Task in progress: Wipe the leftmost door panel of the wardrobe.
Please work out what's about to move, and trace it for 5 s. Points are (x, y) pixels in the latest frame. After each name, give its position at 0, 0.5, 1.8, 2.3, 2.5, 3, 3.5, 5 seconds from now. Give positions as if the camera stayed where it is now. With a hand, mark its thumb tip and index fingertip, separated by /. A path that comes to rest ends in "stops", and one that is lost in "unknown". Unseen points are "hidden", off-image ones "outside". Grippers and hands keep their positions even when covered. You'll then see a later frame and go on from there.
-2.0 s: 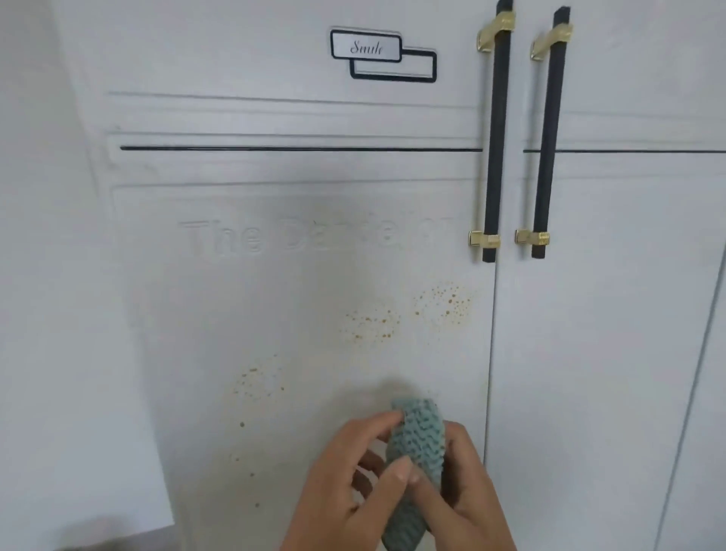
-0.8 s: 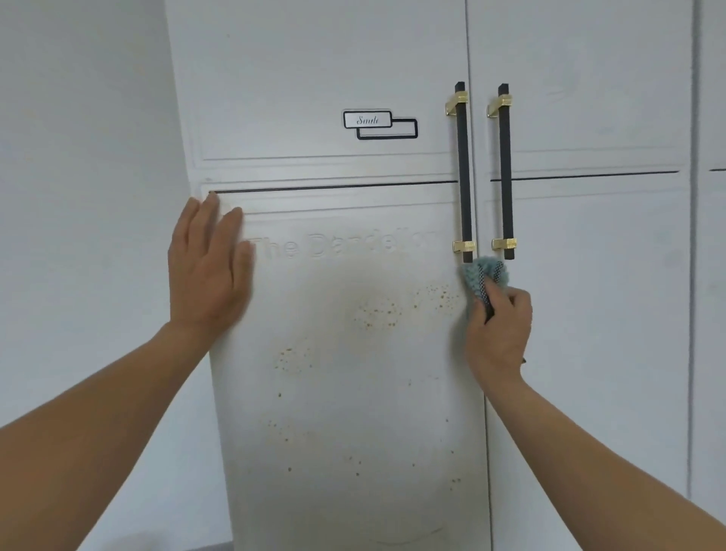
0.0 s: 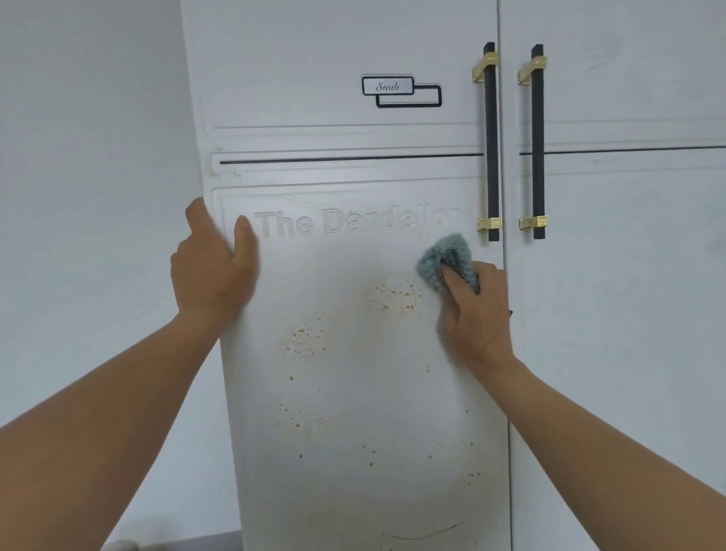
teal knitted cleaning cloth: (449, 265) (445, 256) (406, 256) (390, 251) (317, 313) (265, 353) (218, 374) (359, 334)
left hand: (237, 221)/(206, 215) (238, 221)/(206, 215) (211, 214)/(223, 248) (264, 219)/(253, 178) (291, 234)/(307, 191) (285, 231)/(307, 190) (285, 227)/(308, 190) (299, 277)/(295, 224)
right hand: (457, 283)/(449, 261) (452, 280)/(442, 258) (420, 277)/(408, 259) (407, 274)/(390, 256) (341, 309)/(332, 308) (297, 340)/(283, 341) (250, 358)/(243, 362) (396, 329)/(375, 327)

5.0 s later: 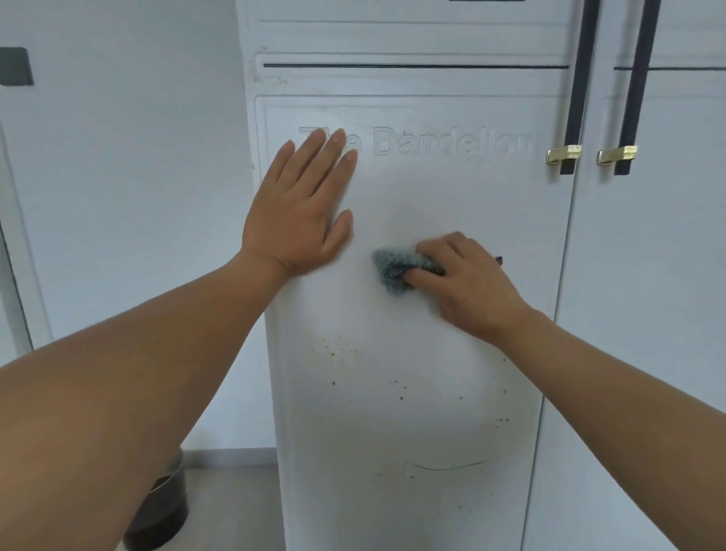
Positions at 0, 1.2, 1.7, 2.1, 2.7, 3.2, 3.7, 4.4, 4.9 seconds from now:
teal knitted cleaning cloth: (400, 269) (528, 280) (552, 277) (470, 297) (450, 283) (369, 290) (294, 322) (297, 361) (354, 308)
left hand: (344, 202)/(343, 142) (343, 214)/(342, 162) (340, 216)/(339, 162) (340, 215)/(339, 162) (338, 215)/(338, 164) (330, 226)/(335, 178) (327, 225)/(339, 186) (338, 249)/(334, 197) (319, 266)/(329, 236)
right hand: (441, 267)/(418, 264) (552, 307)/(536, 280) (549, 315)/(544, 282) (493, 322)/(479, 296) (446, 308)/(445, 289) (392, 309)/(370, 297) (318, 315)/(307, 315) (324, 354)/(308, 356) (378, 320)/(358, 313)

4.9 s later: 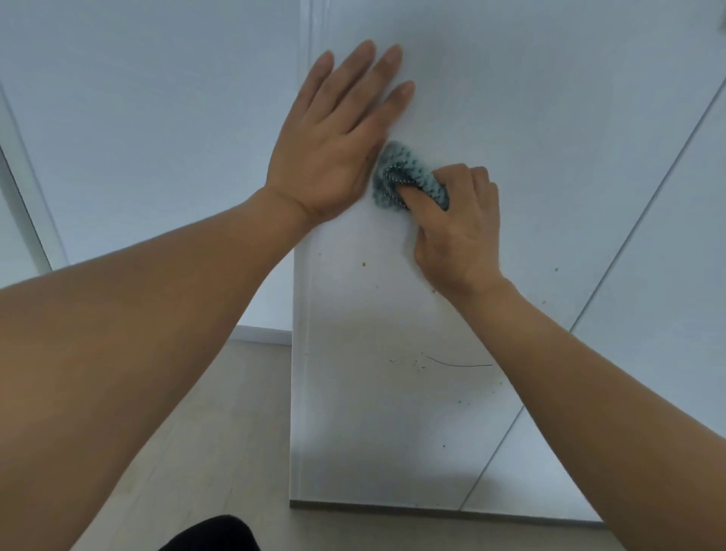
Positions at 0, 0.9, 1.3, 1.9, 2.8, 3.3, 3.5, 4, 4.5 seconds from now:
teal knitted cleaning cloth: (404, 178) (482, 177) (465, 231) (544, 257) (553, 286) (530, 286) (516, 276) (500, 289) (487, 261)
left hand: (371, 112)/(393, 68) (419, 146)/(429, 80) (418, 148)/(430, 85) (416, 148)/(429, 84) (385, 160)/(407, 107) (381, 158)/(407, 106) stops
right hand: (430, 197)/(407, 186) (505, 196)/(486, 177) (478, 245)/(473, 250) (568, 275)/(557, 258) (549, 313)/(547, 285) (545, 311)/(535, 286) (536, 292)/(524, 275) (512, 298)/(506, 284) (490, 285)/(483, 267)

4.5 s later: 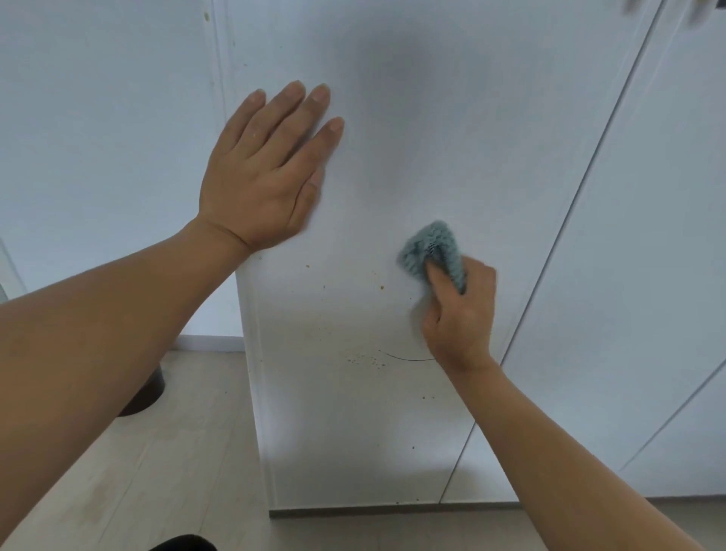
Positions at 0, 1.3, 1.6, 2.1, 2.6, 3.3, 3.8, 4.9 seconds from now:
teal knitted cleaning cloth: (433, 253) (303, 198) (286, 272) (387, 292) (543, 250) (482, 309) (432, 319) (338, 350)
left hand: (308, 154)/(325, 104) (270, 98)/(267, 25) (264, 96)/(265, 31) (323, 223)/(335, 178) (318, 227)/(335, 178) stops
right hand: (437, 277)/(429, 260) (332, 223)/(307, 203) (307, 268)/(298, 264) (397, 304)/(390, 301) (546, 279)/(535, 258) (493, 324)/(486, 309) (446, 329)/(439, 321) (363, 352)/(346, 346)

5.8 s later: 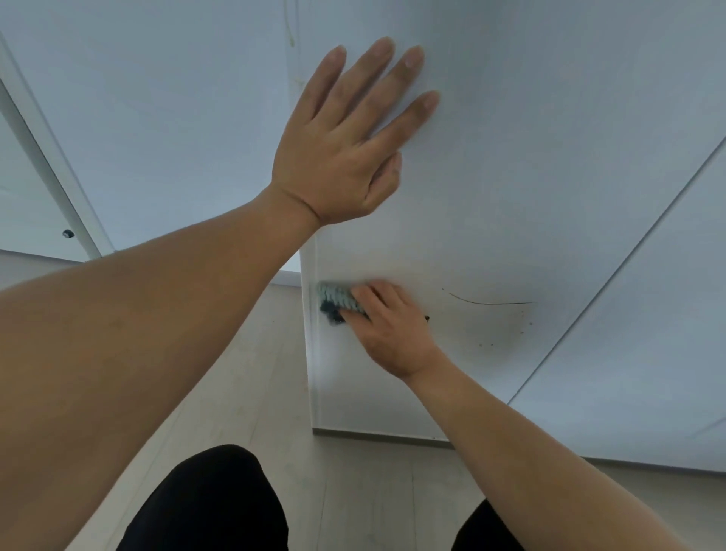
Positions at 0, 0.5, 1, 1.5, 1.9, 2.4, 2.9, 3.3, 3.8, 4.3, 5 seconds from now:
teal knitted cleaning cloth: (339, 301) (552, 266) (508, 336) (482, 330) (492, 278) (488, 290) (398, 322) (350, 370) (350, 375) (496, 366) (474, 418)
left hand: (384, 129)/(415, 69) (383, 135)/(422, 67) (386, 137)/(422, 69) (374, 199)/(390, 139) (376, 199)/(393, 141) (375, 199)/(390, 140) (375, 199)/(390, 141) (375, 199)/(388, 143) (380, 213)/(386, 159) (370, 263)/(367, 215) (369, 263)/(366, 215)
right hand: (356, 302)/(353, 300) (570, 291)/(562, 276) (521, 361)/(511, 342) (503, 343)/(486, 336) (511, 287)/(501, 285) (505, 309)/(492, 298) (416, 325)/(402, 322) (366, 369)/(362, 374) (371, 386)/(361, 384) (490, 371)/(509, 367) (475, 420)/(482, 417)

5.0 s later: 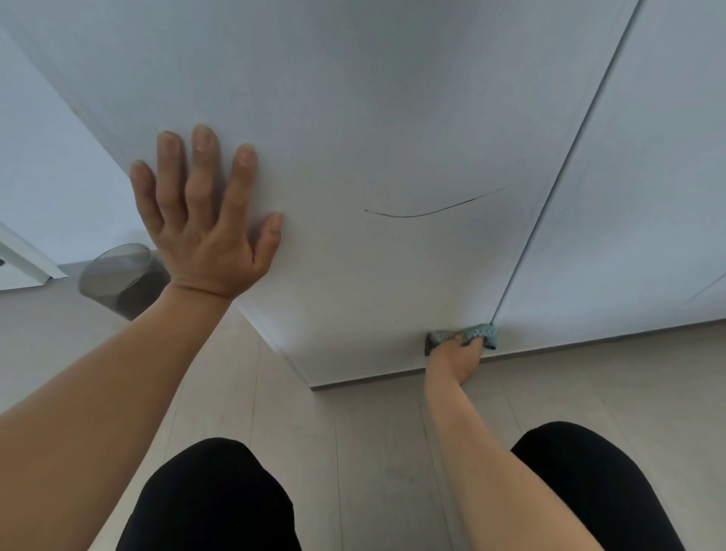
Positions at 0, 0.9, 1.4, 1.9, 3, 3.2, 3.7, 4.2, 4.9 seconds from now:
teal knitted cleaning cloth: (462, 337) (408, 328) (381, 353) (343, 344) (460, 354) (401, 370) (422, 363) (386, 375) (328, 384)
left hand: (264, 203)/(221, 137) (267, 205)/(235, 144) (278, 209)/(236, 143) (277, 209)/(236, 148) (300, 271)/(285, 231) (299, 270)/(286, 231) (299, 270)/(288, 230) (299, 269)/(290, 230) (185, 229)/(161, 195)
right hand: (463, 340)/(471, 333) (399, 326)/(431, 325) (375, 352)/(386, 346) (331, 348)/(345, 338) (457, 356)/(459, 355) (401, 374)/(396, 368) (419, 365)/(420, 364) (377, 380)/(382, 374) (318, 395)/(333, 381)

